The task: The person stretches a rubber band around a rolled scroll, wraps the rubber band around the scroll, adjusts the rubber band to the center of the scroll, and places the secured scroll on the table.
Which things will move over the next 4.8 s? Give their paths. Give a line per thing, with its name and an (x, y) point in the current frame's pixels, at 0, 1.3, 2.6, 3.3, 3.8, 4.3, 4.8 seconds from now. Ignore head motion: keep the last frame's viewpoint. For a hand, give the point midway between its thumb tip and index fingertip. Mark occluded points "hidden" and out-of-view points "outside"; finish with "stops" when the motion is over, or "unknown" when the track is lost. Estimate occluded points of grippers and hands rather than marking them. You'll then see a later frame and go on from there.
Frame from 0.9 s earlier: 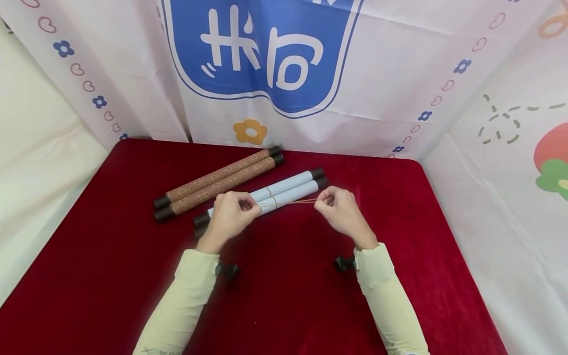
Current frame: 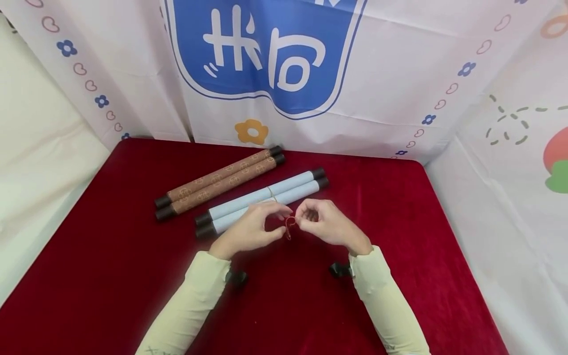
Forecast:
thin tan rubber band: (290, 223) (296, 217) (284, 210) (284, 221) (297, 229) (302, 226) (303, 224)
left hand: (281, 221) (276, 218) (279, 206) (274, 215) (234, 186) (217, 182) (219, 182)
right hand: (292, 221) (302, 213) (269, 211) (268, 220) (281, 228) (286, 226) (287, 223)

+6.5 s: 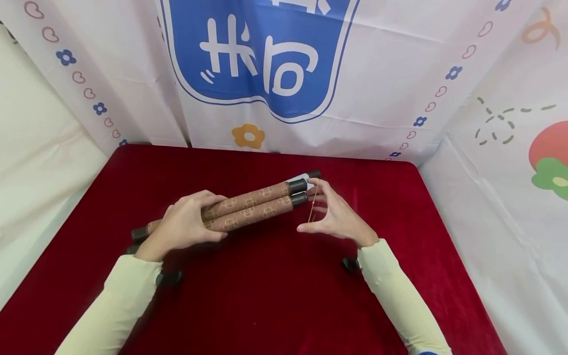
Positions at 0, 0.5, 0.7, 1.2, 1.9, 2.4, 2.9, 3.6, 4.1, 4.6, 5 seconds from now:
brown patterned rolled scroll: (225, 215) (234, 229) (237, 230) (242, 241) (246, 241) (241, 242) (242, 242) (258, 239) (234, 240) (252, 214) (253, 223)
thin tan rubber band: (313, 205) (308, 206) (305, 205) (296, 231) (301, 222) (299, 222) (300, 220) (292, 220) (293, 217) (299, 213) (300, 209)
left hand: (220, 218) (229, 231) (232, 232) (238, 241) (242, 243) (240, 243) (241, 241) (257, 239) (291, 225) (280, 197) (286, 201)
right hand: (297, 203) (289, 205) (288, 207) (294, 224) (298, 214) (296, 227) (299, 232) (285, 211) (287, 219) (298, 231) (288, 237)

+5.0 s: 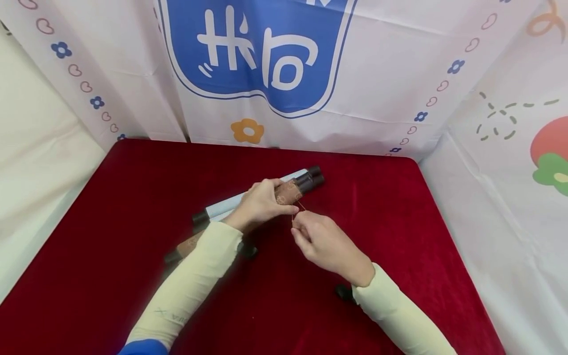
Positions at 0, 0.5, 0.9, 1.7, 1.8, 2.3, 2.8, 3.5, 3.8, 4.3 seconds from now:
brown patterned rolled scroll: (250, 219) (243, 225) (240, 224) (243, 238) (243, 238) (238, 238) (237, 238) (239, 239) stops
thin tan rubber band: (299, 205) (306, 205) (308, 203) (303, 211) (303, 209) (303, 206) (298, 209) (295, 210) (292, 212) (290, 212)
left hand: (285, 197) (289, 189) (283, 188) (282, 211) (281, 212) (289, 202) (298, 215) (296, 215) (289, 217) (288, 218)
right hand: (286, 233) (291, 232) (315, 224) (304, 223) (306, 219) (307, 195) (302, 191) (305, 189) stops

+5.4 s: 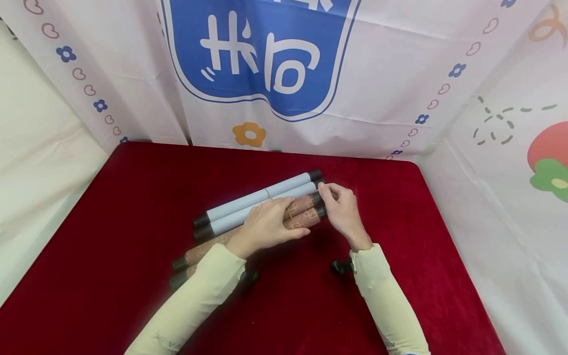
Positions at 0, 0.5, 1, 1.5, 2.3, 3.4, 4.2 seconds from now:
brown patterned rolled scroll: (248, 241) (250, 239) (253, 238) (253, 237) (259, 234) (261, 230) (264, 230)
thin tan rubber band: (291, 216) (287, 217) (283, 220) (281, 222) (279, 222) (268, 227) (267, 229)
left hand: (295, 219) (291, 222) (282, 226) (285, 222) (283, 225) (267, 232) (258, 237)
right hand: (310, 187) (311, 187) (313, 187) (314, 186) (320, 184) stops

